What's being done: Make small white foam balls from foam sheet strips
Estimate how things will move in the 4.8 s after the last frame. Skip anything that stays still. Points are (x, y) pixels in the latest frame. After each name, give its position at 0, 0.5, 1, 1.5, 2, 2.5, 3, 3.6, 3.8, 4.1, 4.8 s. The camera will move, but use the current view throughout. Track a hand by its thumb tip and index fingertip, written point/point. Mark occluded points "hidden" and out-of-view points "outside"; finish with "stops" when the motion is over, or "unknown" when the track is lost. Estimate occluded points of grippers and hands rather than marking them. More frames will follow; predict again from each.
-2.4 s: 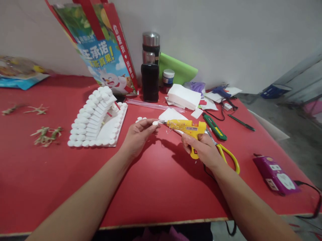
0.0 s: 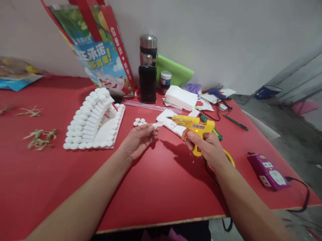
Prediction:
yellow hot glue gun: (196, 127) (245, 138) (240, 140) stops
small white foam ball rolled from a strip: (157, 125) (160, 126) (161, 128) (162, 130) (164, 131) (164, 132) (163, 131) (162, 131) (162, 131) (160, 131) (158, 132)
left hand: (156, 127)/(155, 128) (158, 129)/(158, 129) (160, 131)/(160, 131) (160, 132)/(162, 131) (164, 135)/(166, 134) (165, 135)/(167, 134) (167, 133)/(166, 132) (166, 132)/(165, 130) (166, 133)/(163, 132) (165, 132)/(160, 132) (165, 134)/(157, 133)
right hand: (187, 132)/(185, 140) (231, 138)/(236, 146) (231, 145)/(241, 143) (162, 134)/(163, 126) (164, 135)/(164, 129) (166, 132)/(166, 130) (167, 131)/(167, 131) (164, 133)/(164, 131) (165, 136)/(163, 131) (164, 139)/(160, 130) (163, 143)/(156, 131)

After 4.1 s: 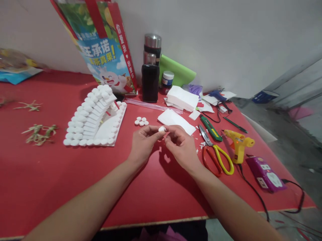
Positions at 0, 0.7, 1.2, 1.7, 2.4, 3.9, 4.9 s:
scissors with red and yellow handles: (212, 147) (212, 147) (212, 147) (212, 147) (212, 147) (213, 153) (187, 156)
small white foam ball rolled from a strip: (162, 130) (160, 131) (160, 131) (163, 133) (162, 135) (168, 136) (168, 137)
left hand: (167, 131)/(162, 131) (167, 133)/(159, 132) (167, 134)/(159, 133) (169, 134)/(162, 133) (168, 137)/(160, 135) (172, 142)/(166, 136) (174, 143)/(166, 137)
right hand: (166, 138)/(162, 130) (165, 142)/(158, 130) (164, 143)/(157, 131) (168, 135)/(168, 132) (166, 139)/(165, 137) (203, 157)/(209, 147) (177, 167)/(184, 153)

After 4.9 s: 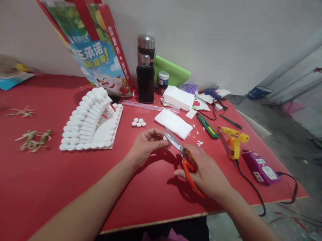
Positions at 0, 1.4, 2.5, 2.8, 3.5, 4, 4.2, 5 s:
scissors with red and yellow handles: (185, 155) (185, 154) (189, 154) (191, 155) (198, 155) (193, 158) (193, 158) (207, 144)
left hand: (171, 143)/(163, 138) (169, 140)/(162, 135) (169, 138)/(163, 133) (169, 136)/(166, 134) (167, 135)/(163, 133) (169, 140)/(164, 136) (169, 141)/(165, 137) (169, 140)/(168, 133)
right hand: (176, 167)/(182, 152) (176, 163)/(180, 152) (181, 163)/(186, 150) (184, 163)/(187, 150) (190, 163)/(191, 155) (182, 170)/(188, 153) (183, 169)/(188, 154) (206, 144)/(210, 144)

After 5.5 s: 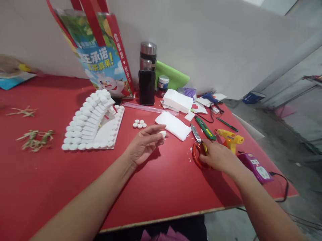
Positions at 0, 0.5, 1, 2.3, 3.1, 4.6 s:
scissors with red and yellow handles: (201, 144) (192, 146) (181, 149) (203, 145) (210, 148) (210, 148)
left hand: (164, 135)/(163, 129) (166, 136)/(162, 133) (167, 140)/(164, 134) (166, 134)/(166, 136) (167, 138)/(166, 122) (167, 136)/(166, 132)

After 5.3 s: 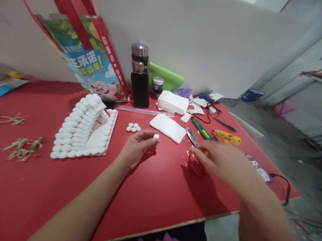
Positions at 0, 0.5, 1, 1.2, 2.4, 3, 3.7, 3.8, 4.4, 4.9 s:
yellow hot glue gun: (227, 139) (225, 140) (186, 135) (179, 139) (181, 139) (182, 139) (182, 139) (183, 139) (226, 137) (224, 141)
small white foam ball rolled from a strip: (156, 137) (152, 134) (149, 132) (149, 132) (151, 134) (152, 134) (151, 133) (151, 132) (151, 133) (152, 135)
left hand: (159, 138)/(157, 134) (153, 136)/(151, 133) (150, 133)/(147, 130) (152, 133)/(149, 130) (154, 135)/(151, 132) (154, 135)/(151, 132) (153, 135)/(150, 131) (152, 134)/(149, 130) (152, 135)/(152, 130) (153, 138)/(154, 133)
right hand: (195, 148)/(202, 156) (216, 144)/(222, 149) (183, 136)/(180, 144) (175, 142)/(174, 152) (173, 141)/(177, 157) (173, 142)/(179, 159) (173, 142)/(179, 158) (174, 142)/(176, 156) (218, 136)/(222, 147) (241, 146)/(251, 130)

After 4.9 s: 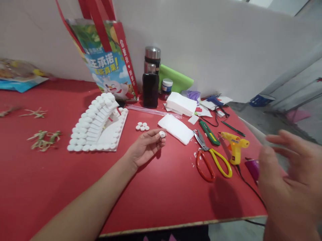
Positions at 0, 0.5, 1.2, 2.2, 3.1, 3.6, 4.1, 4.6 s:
small white foam ball rolled from a strip: (162, 135) (162, 136) (162, 137) (164, 137) (164, 136) (166, 138) stops
left hand: (163, 137)/(164, 132) (164, 138)/(166, 133) (165, 137)/(165, 137) (166, 138)/(166, 134) (167, 138)/(165, 133) (169, 140)/(169, 137) (169, 143)/(171, 139) (169, 141)/(169, 137)
right hand: (252, 149)/(262, 134) (174, 140)/(166, 137) (174, 141)/(164, 139) (174, 140)/(167, 137) (170, 138)/(173, 139) (171, 134)/(169, 139) (167, 138)/(168, 143) (173, 131)/(167, 142)

